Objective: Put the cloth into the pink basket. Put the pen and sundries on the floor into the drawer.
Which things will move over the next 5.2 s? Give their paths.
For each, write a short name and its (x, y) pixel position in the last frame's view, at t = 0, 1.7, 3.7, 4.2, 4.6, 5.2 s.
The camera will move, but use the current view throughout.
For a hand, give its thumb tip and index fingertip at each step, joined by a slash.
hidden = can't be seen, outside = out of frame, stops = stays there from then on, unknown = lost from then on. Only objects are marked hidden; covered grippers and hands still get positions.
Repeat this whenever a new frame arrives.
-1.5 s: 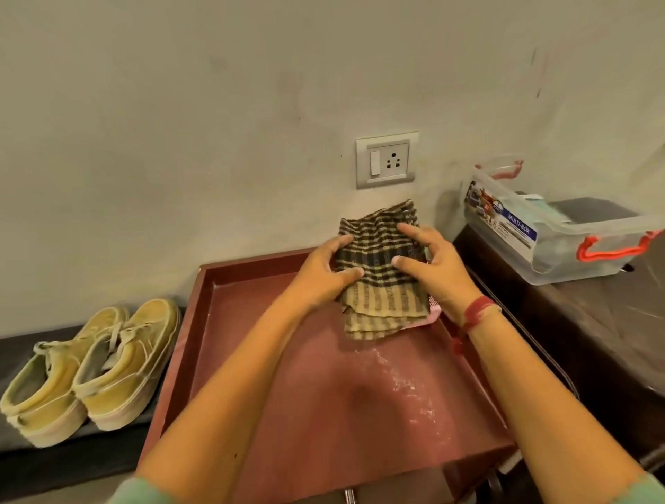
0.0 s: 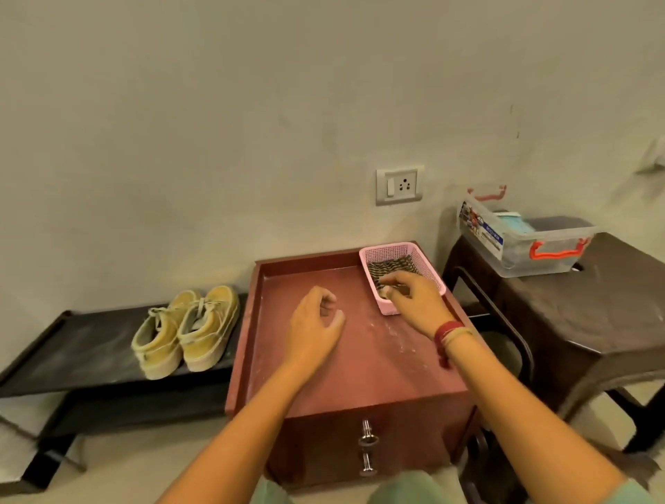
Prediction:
left hand: (340, 314)/(335, 304) outside outside outside outside outside
right hand: (387, 290)/(378, 283) outside outside outside outside outside

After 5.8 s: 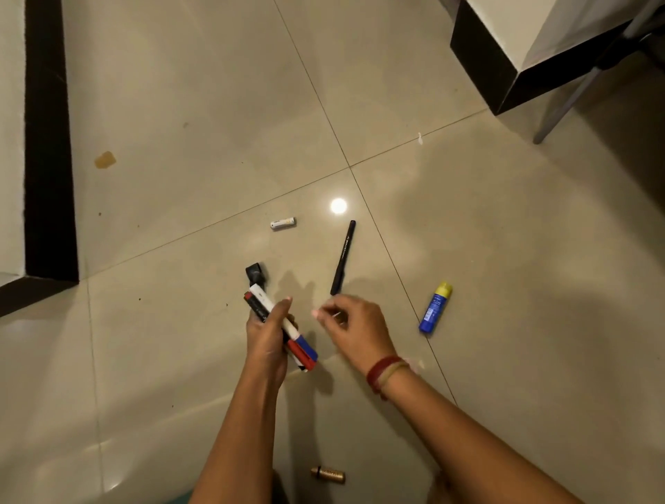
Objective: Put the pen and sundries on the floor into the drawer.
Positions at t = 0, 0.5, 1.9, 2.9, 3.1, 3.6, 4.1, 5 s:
white marker with black cap: (284, 338) (289, 318) hidden hidden hidden hidden hidden hidden
black pen with red cap: (281, 331) (291, 313) hidden hidden hidden hidden hidden hidden
white marker with blue cap: (284, 322) (296, 305) hidden hidden hidden hidden hidden hidden
thin black pen: (343, 258) (365, 252) hidden hidden hidden hidden hidden hidden
left hand: (290, 298)/(279, 297) (309, 271)/(291, 281) unknown
right hand: (315, 311)/(320, 311) (360, 275)/(365, 266) unknown

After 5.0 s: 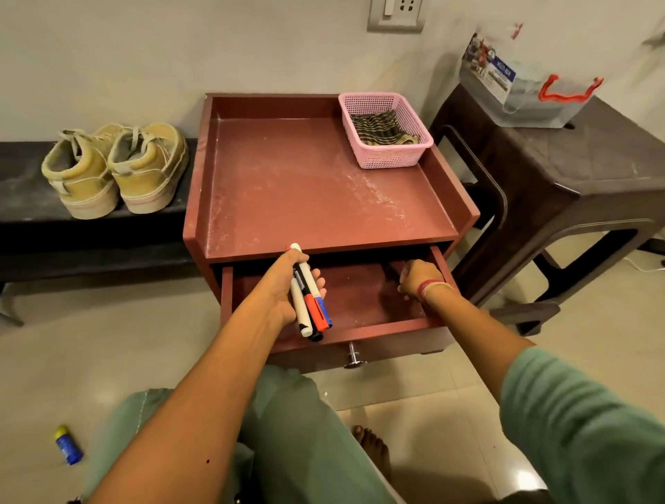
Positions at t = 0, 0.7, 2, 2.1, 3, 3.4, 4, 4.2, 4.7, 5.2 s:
white marker with black cap: (297, 299) (302, 292) (302, 287) (302, 287) (304, 284) (310, 285) (304, 286) (305, 286) (316, 282) (331, 287)
white marker with black cap: (308, 310) (314, 303) (316, 291) (315, 291) (317, 287) (324, 285) (376, 286) (383, 286) (389, 288) (386, 293)
black pen with red cap: (309, 295) (316, 290) (328, 285) (327, 285) (392, 293) (390, 301) stops
white marker with blue cap: (312, 285) (310, 271) (389, 282) (371, 284) stops
thin black pen: (395, 274) (408, 303) hidden hidden hidden hidden hidden hidden hidden hidden
left hand: (312, 260)/(318, 269) (326, 259)/(325, 264) (324, 270)/(325, 266) (326, 269)/(324, 264) (313, 266)/(321, 263) (318, 268)/(322, 262) (310, 264)/(316, 262) (298, 255)/(314, 260) (316, 261)/(320, 259) (335, 267)/(335, 264)
right hand: (402, 285)/(403, 282) (368, 275)/(372, 280) (389, 278)/(401, 277) (369, 271)/(375, 279) (390, 293)/(397, 258) (360, 270)/(370, 277) (377, 291)/(379, 290) (381, 296)/(389, 290) (388, 284)/(400, 263) (328, 293)/(331, 291)

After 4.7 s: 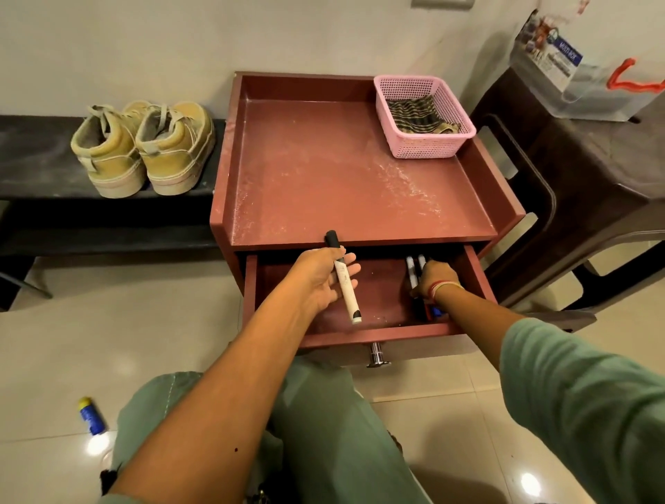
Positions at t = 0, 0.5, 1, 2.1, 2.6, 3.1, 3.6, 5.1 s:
white marker with black cap: (344, 277) (360, 284) (398, 285) (404, 293) (403, 289) (403, 289) hidden hidden
white marker with black cap: (415, 286) (414, 292) (412, 300) (412, 300) (412, 300) (412, 300) hidden hidden
blue glue stick with yellow cap: (91, 416) (91, 416) (91, 416) (91, 416) (91, 416) (91, 416) (91, 416) outside
small round pink container: hidden hidden hidden hidden hidden (111, 459) (111, 459) (46, 474)
left hand: (345, 255)/(349, 252) (365, 263)/(365, 260) (339, 232)/(337, 242) (320, 230)/(323, 240) outside outside outside outside
right hand: (414, 282)/(427, 260) (357, 291)/(360, 288) (412, 280)/(404, 275) (387, 282)/(398, 279) (186, 299)/(186, 300) outside (61, 409)/(71, 403) (39, 492)/(32, 477)

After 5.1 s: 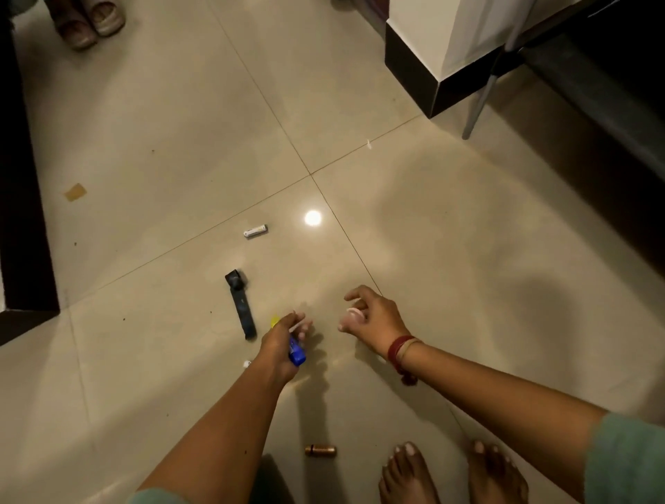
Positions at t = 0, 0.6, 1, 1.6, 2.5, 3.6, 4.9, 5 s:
blue glue stick with yellow cap: (290, 344) (243, 348) (190, 368) (208, 373) (215, 370) (276, 332) (565, 231) outside
small round pink container: (354, 316) (248, 327) (194, 353) hidden hidden hidden hidden hidden
black strap: (241, 303) (241, 303) (233, 295) (214, 357) (220, 355) (284, 326) outside hidden
white battery: (247, 365) (247, 365) (247, 365) (236, 353) (221, 335) (293, 323) hidden hidden
white battery: (256, 231) (256, 231) (256, 231) (256, 231) (256, 231) (304, 313) outside hidden
left hand: (298, 315)/(306, 319) (250, 319)/(257, 310) (194, 338)/(197, 333) (215, 341)/(211, 343) (224, 337)/(222, 327) (296, 298)/(304, 300) unknown
right hand: (340, 322)/(345, 301) (271, 301)/(262, 302) (240, 307)/(245, 292) (219, 346)/(221, 346) (241, 272)/(234, 269) (305, 296)/(299, 292) unknown

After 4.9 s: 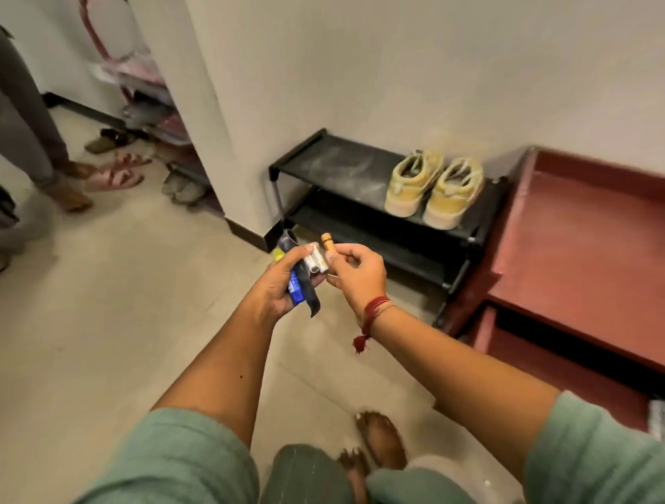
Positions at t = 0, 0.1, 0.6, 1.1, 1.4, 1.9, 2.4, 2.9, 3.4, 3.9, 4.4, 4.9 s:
blue glue stick with yellow cap: (291, 280) (317, 276) (526, 354) (530, 367) (563, 384) (570, 389) (545, 380) (545, 381) (563, 390) (543, 379) (551, 385) (559, 388)
black strap: (302, 273) (331, 270) (544, 342) (545, 359) (582, 385) (586, 392) (559, 383) (559, 383) (577, 392) (557, 383) (562, 386) (573, 390)
white battery: (311, 261) (341, 258) (545, 333) (548, 356) (584, 387) (593, 397) (561, 383) (561, 382) (578, 391) (557, 378) (564, 387) (587, 384)
white battery: (319, 258) (350, 256) (572, 339) (570, 361) (608, 394) (617, 406) (583, 392) (581, 392) (604, 398) (634, 415) hidden hidden
copper-colored battery: (329, 245) (357, 240) (468, 296) (587, 355) (621, 396) outside (636, 412) hidden hidden hidden hidden hidden
left hand: (313, 251)/(317, 250) (342, 245)/(347, 245) (596, 312)/(599, 316) (589, 339)/(577, 340) (635, 385)/(621, 379) (624, 398)/(617, 393) (594, 385)/(586, 382) (587, 380)/(583, 381) (607, 392)/(604, 390) (586, 372)/(583, 373) (579, 379)/(586, 381) (599, 388)/(598, 388)
right hand: (329, 254)/(327, 251) (355, 248)/(357, 246) (578, 327)/(588, 325) (664, 404)/outside (633, 394)/(629, 371) outside (618, 426)/(634, 405) (614, 412)/(631, 383) (599, 418)/(597, 381) (623, 430)/(634, 402) (597, 406)/(597, 376) (588, 396)/(597, 381)

